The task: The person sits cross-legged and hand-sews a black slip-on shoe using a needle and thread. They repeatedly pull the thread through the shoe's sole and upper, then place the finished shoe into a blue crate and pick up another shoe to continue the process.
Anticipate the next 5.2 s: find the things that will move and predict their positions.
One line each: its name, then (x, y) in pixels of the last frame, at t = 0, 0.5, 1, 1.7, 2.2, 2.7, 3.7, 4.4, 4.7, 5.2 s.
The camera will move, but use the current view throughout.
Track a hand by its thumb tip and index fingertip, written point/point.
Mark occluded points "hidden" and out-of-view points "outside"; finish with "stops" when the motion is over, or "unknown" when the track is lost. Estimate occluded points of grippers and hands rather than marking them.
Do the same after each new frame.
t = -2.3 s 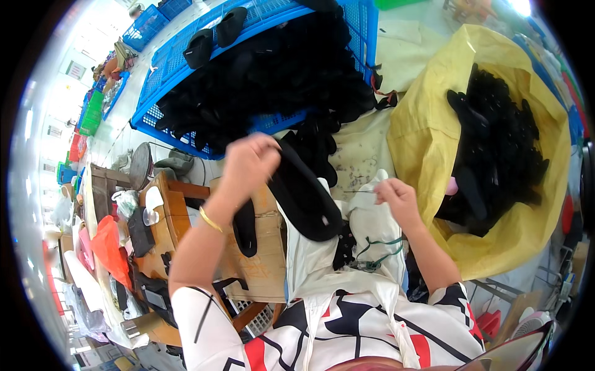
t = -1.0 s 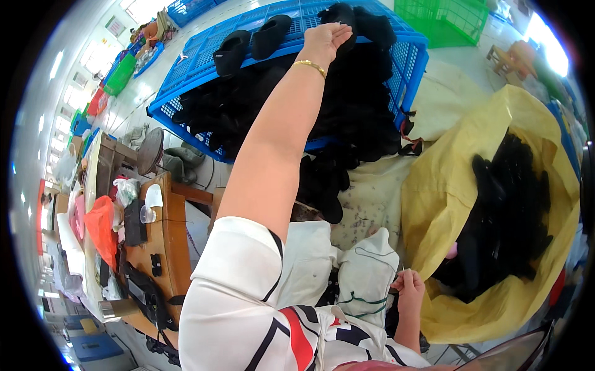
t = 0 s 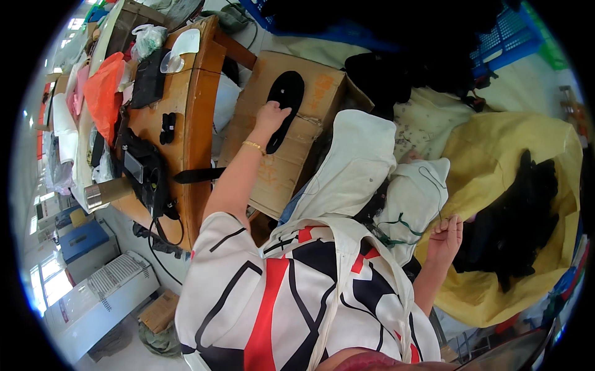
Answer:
black slip-on shoe: (282, 109) (331, 124) (383, 191) (400, 211) (387, 191) (375, 197) (368, 194) (363, 201) stops
sewing needle with thread: (440, 219) hidden hidden hidden (372, 215) (392, 228) (368, 229) (382, 228) (371, 242) (356, 254)
left hand: (287, 111)/(278, 105) (334, 151)/(340, 128) (372, 215)/(393, 218) (351, 199)/(354, 179) (348, 218)/(354, 207) (356, 232)/(359, 223) (350, 240)/(361, 236) (347, 254)/(352, 248) (343, 252)/(349, 247) (340, 251)/(350, 251)
right hand: (455, 218)/(453, 215) (416, 205)/(415, 194) (402, 235)/(395, 224) (448, 241)/(438, 226) (355, 236)/(365, 224) (375, 237)/(383, 236) (358, 244)/(363, 243) (375, 244)/(375, 240) (378, 249)/(377, 245) (367, 257)/(363, 253)

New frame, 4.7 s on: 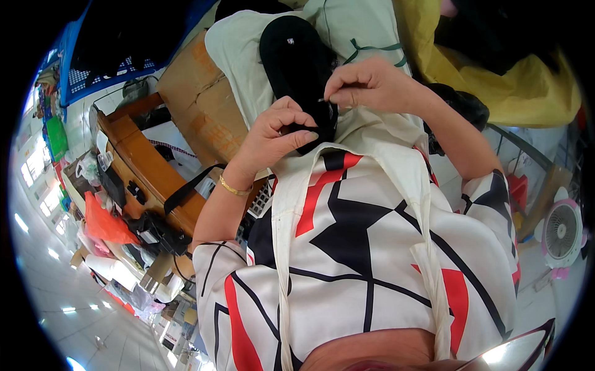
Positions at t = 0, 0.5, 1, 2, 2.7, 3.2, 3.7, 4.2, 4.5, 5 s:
black slip-on shoe: (300, 76) (298, 78) (299, 76) (300, 81) (306, 68) (313, 70) stops
sewing needle with thread: (323, 100) (323, 128) (325, 129) (328, 129) (337, 96) (340, 99) (343, 103) (346, 106) stops
left hand: (313, 139)/(314, 128) (310, 140)/(313, 130) (311, 140)/(315, 129) (317, 137)/(319, 130) (330, 98)/(330, 95) (337, 104)/(334, 97) (340, 105)/(335, 99) (338, 108)/(334, 101) (338, 109)/(333, 102) (342, 112)/(336, 105)
right hand: (337, 99)/(333, 97) (338, 119)/(332, 120) (343, 119)/(335, 121) (334, 126)/(326, 125) (347, 102)/(340, 88) (390, 98)/(390, 102) (520, 92)/(518, 83) (362, 117)/(355, 109) (363, 118)/(354, 110) (360, 113)/(354, 109)

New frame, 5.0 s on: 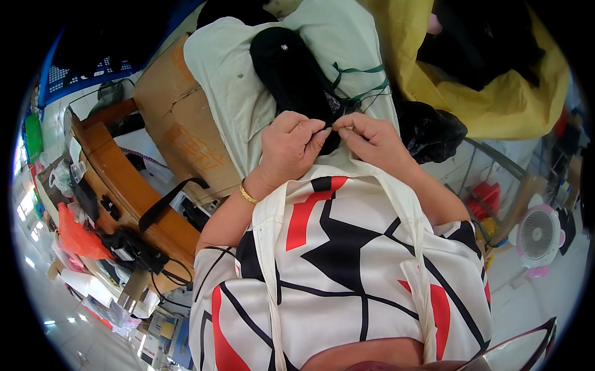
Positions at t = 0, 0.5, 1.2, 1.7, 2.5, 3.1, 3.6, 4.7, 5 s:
black slip-on shoe: (297, 87) (295, 85) (290, 87) (290, 98) (287, 94) (288, 95) (288, 98) (289, 94) (298, 90)
sewing needle with thread: (328, 128) (320, 111) (319, 75) (479, 43) (308, 139) (310, 140) (312, 143) (310, 136) (322, 118)
left hand: (325, 132)/(321, 125) (326, 133)/(328, 125) (305, 126)/(302, 121) (298, 144)/(298, 138) (297, 153)/(299, 142) (299, 150)/(303, 142) (303, 150)/(305, 141) (306, 132)/(303, 127) (323, 121)/(320, 118)
right hand: (344, 134)/(338, 129) (330, 119)/(333, 118) (313, 56)/(313, 71) (492, 33)/(494, 41) (326, 131)/(317, 131) (323, 134)/(315, 135) (318, 137)/(314, 140) (320, 129)/(296, 97) (337, 122)/(330, 120)

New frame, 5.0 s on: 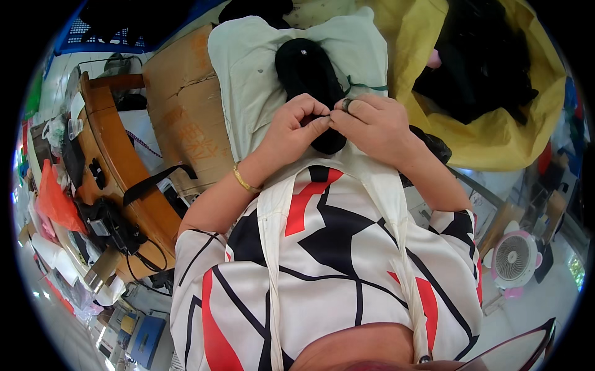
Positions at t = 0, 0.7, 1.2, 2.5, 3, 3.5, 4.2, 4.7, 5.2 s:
black slip-on shoe: (311, 91) (319, 101) (321, 102) (308, 102) (314, 102) (318, 108) stops
sewing needle with thread: (330, 118) hidden hidden hidden hidden (359, 136) (365, 137) (344, 140) (344, 140)
left hand: (329, 122)/(326, 120) (334, 134)/(332, 130) (335, 133)/(331, 128) (334, 140)/(332, 133) (329, 142)/(331, 133) (323, 143)/(322, 135) (328, 134)/(327, 132) stops
right hand: (342, 124)/(338, 119) (356, 136)/(361, 130) (378, 167)/(384, 157) unknown

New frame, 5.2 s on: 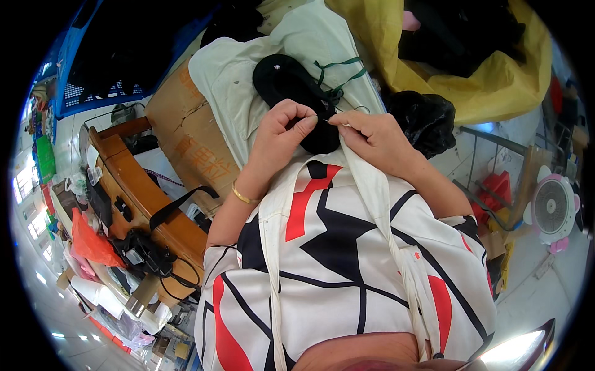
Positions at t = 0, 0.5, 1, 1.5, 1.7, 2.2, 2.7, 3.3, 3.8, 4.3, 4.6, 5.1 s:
black slip-on shoe: (297, 97) (294, 90) (288, 88) (287, 86) (294, 90) (295, 92) (295, 92) (292, 90) (293, 89) (294, 90) (291, 90) (289, 89)
sewing needle with thread: (325, 121) (332, 125) (316, 115) (310, 105) (309, 68) hidden hidden (315, 110) (324, 115) (322, 119) (321, 123) (310, 123)
left hand: (315, 121)/(312, 120) (325, 132)/(325, 125) (322, 131)/(324, 121) (320, 131)/(323, 123) (321, 127)/(318, 121) (313, 119)/(311, 120) (314, 121)/(312, 121) (315, 130)/(315, 120) stops
right hand: (345, 131)/(336, 121) (347, 130)/(340, 126) (332, 125)/(330, 116) (313, 103)/(320, 102) (310, 63)/(315, 73) (429, 12)/(424, 14) (397, 22)/(397, 23) (326, 104)/(323, 108) (337, 109)/(330, 113) (332, 112)/(326, 117) (327, 118)/(323, 122) (319, 118)/(301, 109)

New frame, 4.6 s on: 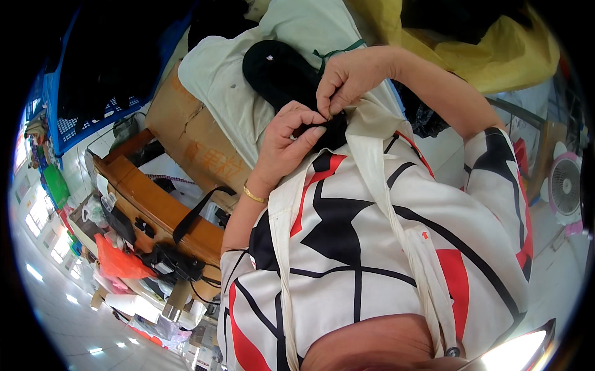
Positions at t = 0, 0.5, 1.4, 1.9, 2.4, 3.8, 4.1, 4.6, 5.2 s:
black slip-on shoe: (291, 89) (288, 87) (296, 94) (302, 99) (306, 99) (307, 99) (301, 96) (290, 94) (289, 89)
sewing needle with thread: (329, 120) (317, 122) hidden hidden (352, 120) (342, 120) (345, 122) (341, 119) (330, 107)
left hand: (323, 131)/(323, 121) (320, 129)/(319, 121) (328, 115)/(324, 110) (328, 113)/(325, 111) (332, 123)/(330, 114) (331, 124)/(326, 117) (336, 129)/(333, 123) (337, 132)/(341, 125) (331, 138)/(342, 122)
right hand: (335, 115)/(331, 118) (326, 116)/(306, 107) (336, 159)/(336, 162) (555, 305)/(553, 300) (370, 129)/(361, 121) (363, 132)/(354, 123) (365, 131)/(354, 122) (358, 125)/(357, 119) (342, 99)/(349, 96)

